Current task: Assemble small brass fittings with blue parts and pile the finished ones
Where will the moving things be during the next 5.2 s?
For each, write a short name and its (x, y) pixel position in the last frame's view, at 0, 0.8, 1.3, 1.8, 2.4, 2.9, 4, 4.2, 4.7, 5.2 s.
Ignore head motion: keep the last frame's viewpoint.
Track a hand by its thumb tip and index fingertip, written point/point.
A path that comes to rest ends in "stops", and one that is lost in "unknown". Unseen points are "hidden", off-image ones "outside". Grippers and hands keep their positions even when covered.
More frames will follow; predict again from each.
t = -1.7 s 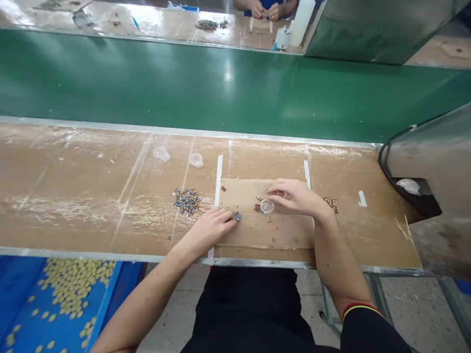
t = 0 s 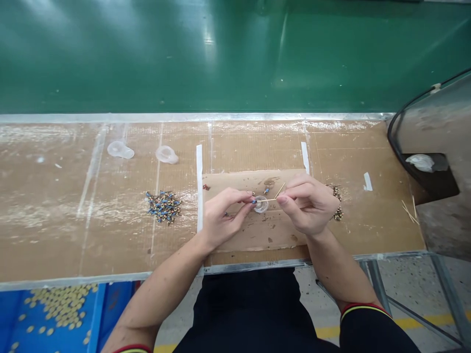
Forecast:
wooden toothpick: (268, 200) (265, 201) (284, 195) (261, 202) (259, 201) (269, 200) (271, 202) (278, 200) hidden hidden
left hand: (252, 203)/(255, 196) (253, 204)/(255, 197) (254, 204)/(256, 199) (255, 207)/(252, 202) (254, 204)/(250, 199) (255, 203)/(256, 201) (256, 203)/(256, 202) (255, 206)/(255, 205) (254, 215)/(252, 211) (257, 214)/(253, 216)
right hand: (276, 194)/(277, 201) (272, 195)/(273, 202) (289, 189)/(289, 198) (265, 203)/(263, 206) (263, 203)/(259, 206) (276, 200)/(275, 196) (278, 202)/(277, 200) (282, 200)/(278, 201) (277, 194)/(270, 190) (321, 186)/(321, 184)

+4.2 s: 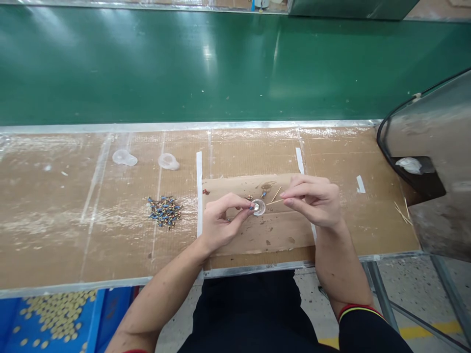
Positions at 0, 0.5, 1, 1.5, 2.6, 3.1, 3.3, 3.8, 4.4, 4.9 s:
small blue part: (252, 206) (250, 209) (253, 210) (252, 215) (253, 225) (246, 220) (247, 222) (253, 210) stops
small brass fitting: hidden hidden hidden (315, 186) (298, 176) (291, 185) (292, 192) (265, 206) (261, 207) (258, 211)
left hand: (253, 209)/(253, 208) (251, 216)/(250, 213) (254, 215)/(251, 218) (254, 221)/(249, 225) (255, 229)/(250, 232) (247, 227)/(240, 224) (249, 227)/(243, 227) (253, 214)/(253, 214) (255, 212)/(256, 213) (253, 215)/(257, 219)
right hand: (277, 202)/(274, 202) (273, 197)/(267, 193) (317, 189)/(316, 187) (314, 187)/(315, 189) (300, 179)/(295, 172) (292, 188)/(294, 177) (291, 193)/(294, 187) (264, 208)/(266, 199) (260, 207)/(261, 206) (259, 212)/(261, 214)

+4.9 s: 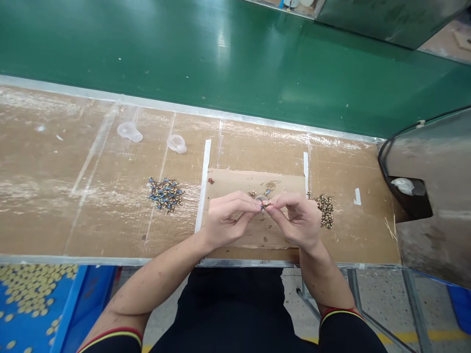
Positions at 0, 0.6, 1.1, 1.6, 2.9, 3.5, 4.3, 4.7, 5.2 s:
small brass fitting: (266, 206) (264, 206) (265, 206) (267, 206) (279, 203) (268, 211) (264, 205) (265, 204) (265, 209)
right hand: (266, 208)/(269, 209) (264, 207)/(266, 212) (267, 207)/(261, 205) (267, 206)/(262, 204) (282, 201)/(274, 212) (270, 209)/(261, 210) (264, 207)/(255, 207) (269, 208)/(265, 197) (267, 208)/(260, 208)

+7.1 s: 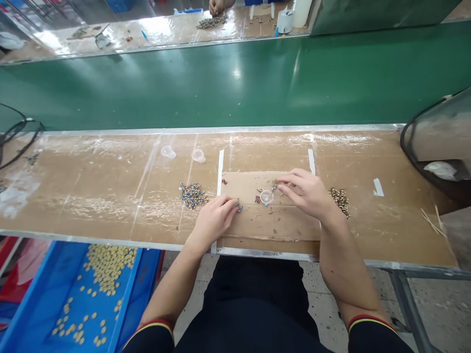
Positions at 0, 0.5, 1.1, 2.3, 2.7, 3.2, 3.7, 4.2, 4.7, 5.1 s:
wooden toothpick: hidden hidden hidden (270, 193) (277, 191) (297, 170) hidden hidden hidden hidden
small brass fitting: hidden hidden hidden hidden hidden hidden (318, 187) (281, 188) (265, 198) (264, 199)
left hand: (233, 207)/(237, 204) (236, 202)/(237, 204) (254, 190)/(253, 192) (262, 200)/(259, 199) (260, 200)/(259, 198) (254, 199)/(254, 197) (256, 197)/(256, 197) (261, 200)/(262, 200) stops
right hand: (279, 185)/(274, 184) (269, 190)/(269, 194) (266, 192)/(265, 197) (277, 190)/(274, 191) (284, 187)/(281, 190) (304, 174)/(299, 176) (320, 188)/(316, 188) (277, 189)/(277, 187) (266, 198)/(260, 196) (263, 201)/(256, 201)

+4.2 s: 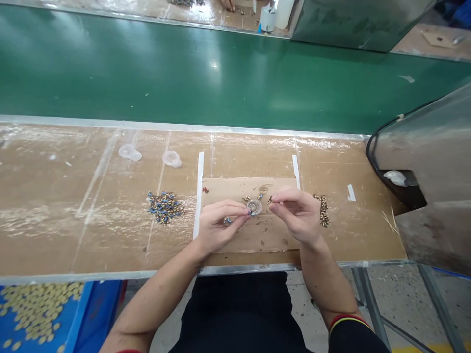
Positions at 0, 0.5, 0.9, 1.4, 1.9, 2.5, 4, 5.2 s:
small blue part: (249, 212) (249, 211) (249, 212) (248, 217) (248, 218) (250, 214) (227, 220) hidden
small brass fitting: (271, 200) (254, 211) (252, 212) (252, 217) (252, 218) (254, 214) (230, 220) hidden
left hand: (250, 215)/(252, 215) (249, 214)/(250, 215) (248, 215)/(250, 217) (250, 220)/(243, 221) (252, 223)/(244, 220) (251, 220)/(250, 216) (219, 226)/(223, 224) (238, 198)/(238, 197)
right hand: (269, 203)/(269, 202) (256, 213)/(252, 213) (253, 215)/(247, 218) (253, 220)/(248, 225) (252, 222)/(249, 226) (254, 215)/(249, 215) (262, 202)/(261, 207) (250, 205)/(254, 209)

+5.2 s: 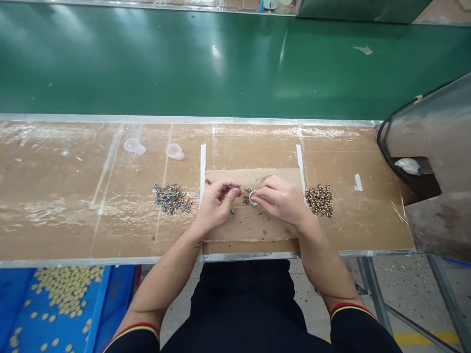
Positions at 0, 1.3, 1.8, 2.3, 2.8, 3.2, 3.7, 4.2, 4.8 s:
small blue part: (240, 189) (251, 199) (250, 201) (245, 201) (241, 197) (241, 195) (251, 202) stops
small brass fitting: hidden hidden hidden hidden (308, 189) (315, 178) (276, 188) (260, 198) (257, 201)
left hand: (239, 188)/(240, 188) (251, 202)/(254, 197) (250, 203)/(252, 201) (243, 202)/(246, 204) (239, 198)/(243, 200) (239, 197)/(240, 199) (250, 203)/(252, 204) stops
right hand: (252, 195)/(256, 199) (270, 191)/(274, 199) (274, 189)/(278, 196) (315, 168)/(312, 171) (309, 190)/(307, 189) (316, 179)/(316, 181) (275, 191)/(277, 189) (258, 200)/(264, 195) (256, 204)/(263, 201)

